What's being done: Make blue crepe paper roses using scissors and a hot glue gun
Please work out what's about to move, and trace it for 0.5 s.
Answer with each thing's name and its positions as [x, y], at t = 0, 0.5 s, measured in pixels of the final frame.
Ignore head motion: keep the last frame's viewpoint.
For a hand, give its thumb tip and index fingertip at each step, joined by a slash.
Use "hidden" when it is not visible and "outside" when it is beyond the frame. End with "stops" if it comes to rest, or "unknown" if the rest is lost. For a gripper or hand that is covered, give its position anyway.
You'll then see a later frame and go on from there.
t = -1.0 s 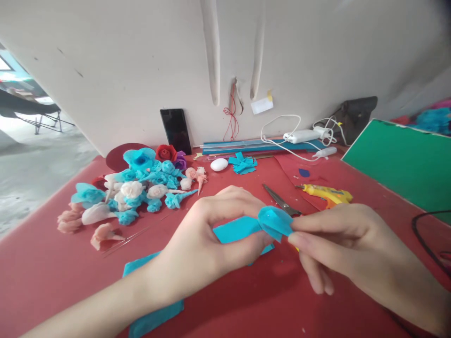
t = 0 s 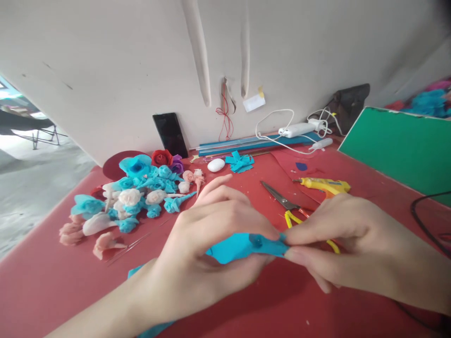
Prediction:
blue crepe paper rosebud: [268, 245] [281, 256]
left hand: [262, 253]/[279, 246] [268, 262]/[279, 274]
right hand: [278, 256]/[310, 284] [285, 269]/[336, 293]

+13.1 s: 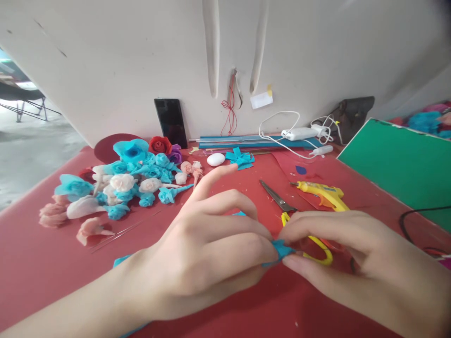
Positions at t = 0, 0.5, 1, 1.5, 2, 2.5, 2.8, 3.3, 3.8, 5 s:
blue crepe paper rosebud: [280, 250] [277, 250] [272, 242] [275, 232] [279, 237] [277, 227] [276, 228] [270, 234] [268, 235] [272, 234]
left hand: [263, 246]/[273, 263] [262, 245]/[271, 263] [256, 246]/[281, 235] [266, 249]/[277, 222] [272, 247]/[286, 222] [276, 240]/[278, 217] [282, 245]/[278, 210] [283, 257]/[287, 223] [277, 257]/[285, 243] [273, 253]/[292, 226]
right hand: [286, 241]/[276, 231] [287, 246]/[275, 236] [286, 250]/[271, 231] [274, 237]/[262, 242] [278, 243]/[265, 232] [274, 241]/[271, 256] [278, 246]/[271, 264] [282, 247]/[283, 266] [281, 245]/[283, 262] [302, 233]/[310, 274]

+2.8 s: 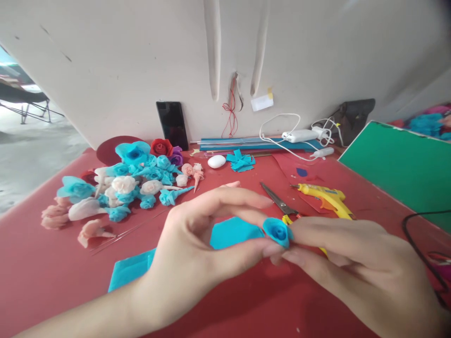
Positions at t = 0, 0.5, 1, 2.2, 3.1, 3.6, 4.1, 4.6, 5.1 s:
blue crepe paper rosebud: [277, 232] [271, 238] [269, 239] [273, 238] [264, 244] [268, 214] [271, 202] [274, 205] [275, 208]
left hand: [283, 249]/[279, 214] [284, 261]/[288, 227] [278, 261]/[286, 248] [274, 257]/[293, 231] unknown
right hand: [279, 251]/[272, 268] [283, 251]/[284, 271] [282, 249]/[284, 266] [303, 237]/[312, 279] [280, 257]/[277, 278] [276, 230]/[277, 250] [279, 217]/[282, 234] [289, 222]/[283, 241] [289, 223]/[291, 249]

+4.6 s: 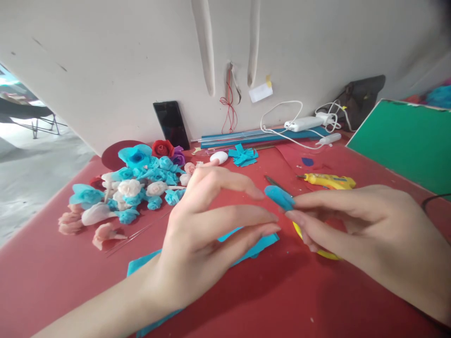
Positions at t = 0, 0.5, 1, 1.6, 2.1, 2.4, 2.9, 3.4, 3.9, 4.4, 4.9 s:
blue crepe paper rosebud: [279, 197] [280, 200] [282, 175] [280, 174] [260, 190] [249, 209] [247, 214] [245, 216] [245, 215] [246, 216] [262, 206]
left hand: [273, 225]/[275, 231] [282, 242]/[280, 244] [257, 199]/[264, 190] [251, 193]/[232, 205] [239, 180]/[230, 205] [238, 182]/[242, 193] [239, 189]/[242, 185] [244, 197]/[237, 186] [236, 191]/[219, 202] [224, 187]/[222, 177] [248, 212]/[253, 196]
right hand: [295, 214]/[291, 233] [295, 214]/[299, 241] [286, 186]/[287, 196] [285, 185]/[293, 202] [266, 199]/[277, 216] [252, 209]/[258, 228] [249, 218]/[251, 232] [248, 218]/[250, 232] [249, 219]/[251, 233] [248, 220]/[249, 234] [265, 216]/[268, 227]

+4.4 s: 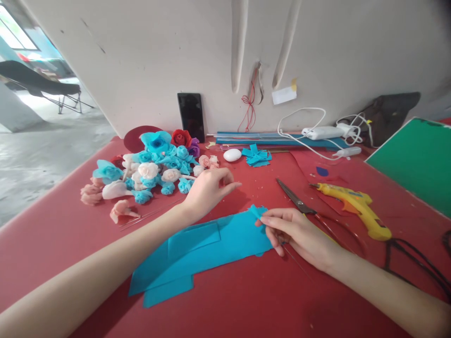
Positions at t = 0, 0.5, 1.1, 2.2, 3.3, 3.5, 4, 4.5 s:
blue crepe paper rosebud: [256, 213] [279, 205] [286, 224] [282, 224] [280, 229] [279, 224] stops
left hand: [237, 182]/[235, 173] [262, 209]/[269, 195] [293, 231]/[298, 231] [285, 231]/[290, 229] [282, 232]/[291, 235] [280, 226]/[285, 227] [281, 226]/[287, 225] [282, 226]/[291, 225]
right hand: [259, 217]/[257, 231] [282, 215]/[282, 226] [302, 234]/[297, 243] [296, 232]/[293, 243] [297, 237]/[300, 252] [294, 234]/[295, 248] [295, 232]/[304, 249] [295, 229]/[313, 248]

